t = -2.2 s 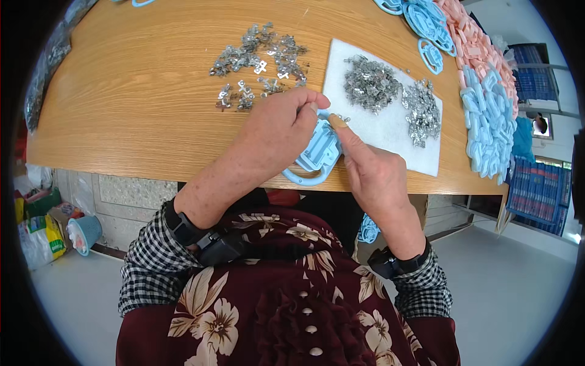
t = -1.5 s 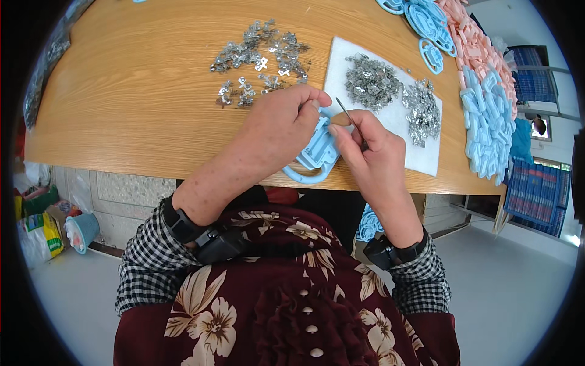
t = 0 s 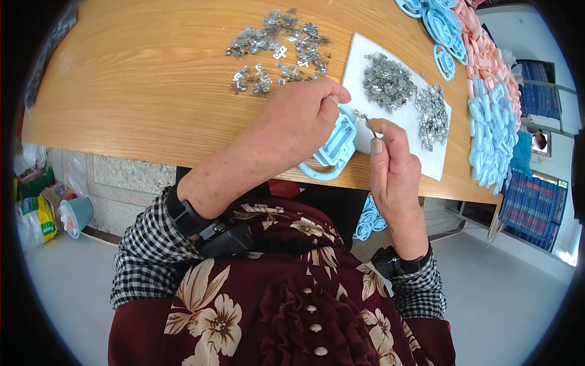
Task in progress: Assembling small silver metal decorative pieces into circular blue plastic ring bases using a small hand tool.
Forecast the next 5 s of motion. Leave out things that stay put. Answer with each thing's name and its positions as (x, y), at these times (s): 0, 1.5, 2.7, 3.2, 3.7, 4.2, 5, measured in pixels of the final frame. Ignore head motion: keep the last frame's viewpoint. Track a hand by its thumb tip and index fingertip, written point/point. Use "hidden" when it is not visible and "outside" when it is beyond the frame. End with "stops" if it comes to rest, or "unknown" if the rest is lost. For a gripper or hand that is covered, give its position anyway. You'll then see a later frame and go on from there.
blue plastic ring base: (329, 143) (330, 142) (365, 161) (350, 132) (344, 131) (407, 201) hidden
thin metal hand tool: (372, 129) (352, 124) (403, 131) (381, 134) hidden hidden hidden
left hand: (333, 97)/(340, 99) (332, 98)/(335, 98) (366, 136)/(373, 117) (366, 117)/(380, 119) (367, 115)/(379, 115) (415, 187)/(418, 163) outside
right hand: (367, 145)/(369, 128) (372, 140)/(368, 135) (407, 147)/(386, 152) (383, 149)/(385, 135) (364, 159)/(367, 141) (431, 194)/(421, 182) (466, 129)/(460, 123)

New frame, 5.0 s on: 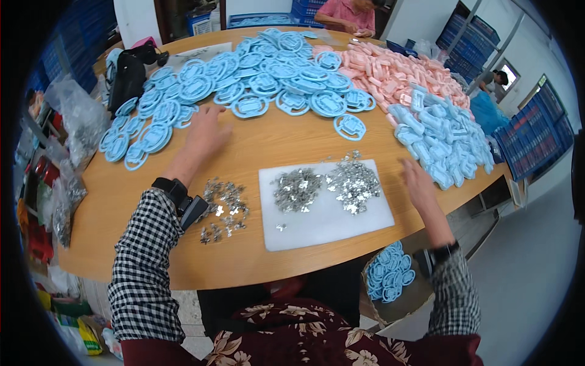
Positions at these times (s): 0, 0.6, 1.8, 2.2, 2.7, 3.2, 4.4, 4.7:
blue plastic ring base: (357, 101) (361, 101) (334, 111) (359, 100) (394, 186) (308, 281) (274, 254) (275, 252)
thin metal hand tool: hidden hidden hidden (372, 105) (431, 187) (348, 263) (318, 217) (315, 214)
blue plastic ring base: (327, 103) (327, 103) (308, 141) (298, 140) (293, 138) (288, 137) stops
left hand: (227, 129)/(222, 109) (284, 118)/(281, 88) (291, 164)/(306, 154) (297, 145)/(310, 141) (309, 139)/(321, 131) (307, 258)/(312, 256) (281, 230)/(281, 231) (283, 229)/(280, 229)
right hand: (406, 164)/(403, 161) (339, 89)/(345, 78) (350, 129)/(344, 116) (370, 111)/(369, 108) (412, 189)/(403, 184) (328, 275)/(318, 269) (295, 232)/(297, 231) (295, 234)/(295, 232)

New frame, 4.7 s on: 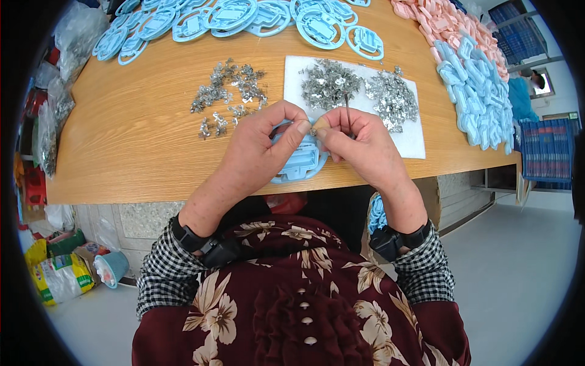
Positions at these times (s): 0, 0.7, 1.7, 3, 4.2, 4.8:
thin metal hand tool: (348, 115) (324, 119) hidden hidden (321, 136) (318, 133)
small silver metal piece: (312, 130) (322, 124) (328, 133) hidden hidden hidden
left hand: (306, 127)/(300, 127) (293, 114)/(303, 116) (304, 137)/(300, 122) stops
right hand: (320, 135)/(318, 134) (333, 132)/(330, 130) (336, 141)/(339, 128) (338, 135)/(333, 119) (337, 148)/(325, 133) (339, 144)/(328, 133)

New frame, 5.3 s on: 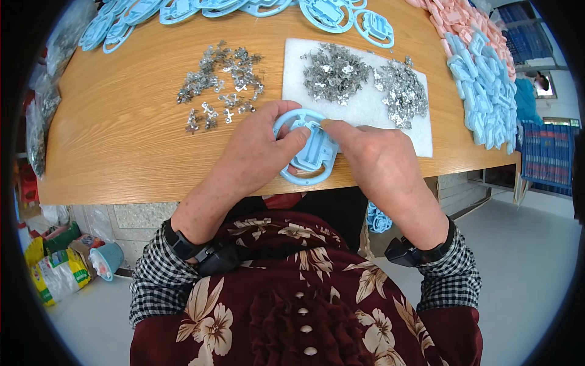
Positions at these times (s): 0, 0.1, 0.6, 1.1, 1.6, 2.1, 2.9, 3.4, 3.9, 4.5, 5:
blue plastic ring base: (305, 146) (304, 146) (309, 144) (327, 163) (287, 138) (302, 139) (319, 175) (258, 193) (245, 184) (290, 143) (286, 144)
thin metal hand tool: (341, 122) (345, 121) (364, 116) (355, 120) (314, 125) (322, 139) (282, 108) (260, 94) (271, 95) (408, 119) (396, 118)
left hand: (305, 132)/(297, 114) (304, 132)/(298, 115) (308, 129)/(305, 110) (311, 139)/(326, 108) (302, 112)/(325, 101) (317, 114)/(338, 104) (308, 161)/(324, 120) (253, 159)/(276, 151) (237, 151)/(253, 145) (276, 113)/(295, 108) (275, 111)/(291, 109)
right hand: (348, 145)/(337, 132) (349, 146)/(338, 134) (358, 131)/(358, 122) (357, 133)/(343, 124) (325, 148)/(318, 118) (329, 156)/(325, 127) (346, 174)/(336, 158) (268, 113)/(280, 110) (274, 104)/(281, 95) (396, 125)/(399, 116) (391, 121)/(396, 114)

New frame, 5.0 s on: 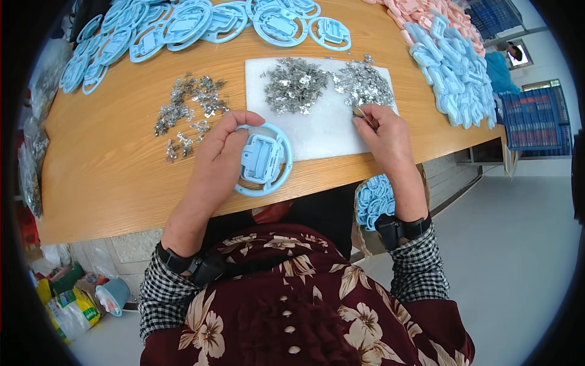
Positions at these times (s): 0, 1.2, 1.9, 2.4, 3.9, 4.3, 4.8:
blue plastic ring base: (261, 159) (263, 159) (264, 156) (266, 157) (267, 157) stops
thin metal hand tool: (366, 117) (303, 127) (309, 134) (257, 144) (268, 151) hidden hidden
left hand: (246, 130)/(261, 125) (265, 131)/(266, 129) (246, 125)/(263, 116) stops
right hand: (361, 121)/(365, 113) (279, 131)/(279, 105) (279, 135)/(288, 135) (275, 142)/(276, 136) (276, 158)/(273, 141) (305, 151)/(289, 133) (301, 148)/(282, 131)

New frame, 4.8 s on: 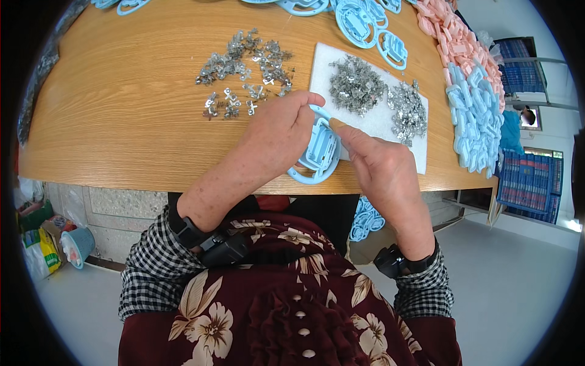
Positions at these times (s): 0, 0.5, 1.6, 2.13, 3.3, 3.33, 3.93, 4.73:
blue plastic ring base: (314, 145) (312, 145) (312, 139) (308, 132) (304, 182) (304, 182) (307, 179) (298, 166)
thin metal hand tool: hidden hidden (362, 126) (385, 124) (375, 132) (376, 132) (374, 121) (350, 143)
small silver metal piece: hidden hidden hidden hidden hidden hidden (355, 116) (326, 118)
left hand: (305, 108)/(316, 106) (300, 108)/(312, 105) (303, 103)/(320, 102) (323, 121)/(336, 115) (294, 159)/(317, 141) (295, 159)/(318, 142) (315, 139)/(326, 140) (319, 115)/(317, 125)
right hand: (351, 147)/(338, 125) (355, 149)/(332, 123) (352, 135)/(354, 125) (379, 139)/(365, 142) (362, 125)/(366, 116) (363, 127)/(368, 118) (360, 127)/(364, 119) (352, 145)/(355, 127)

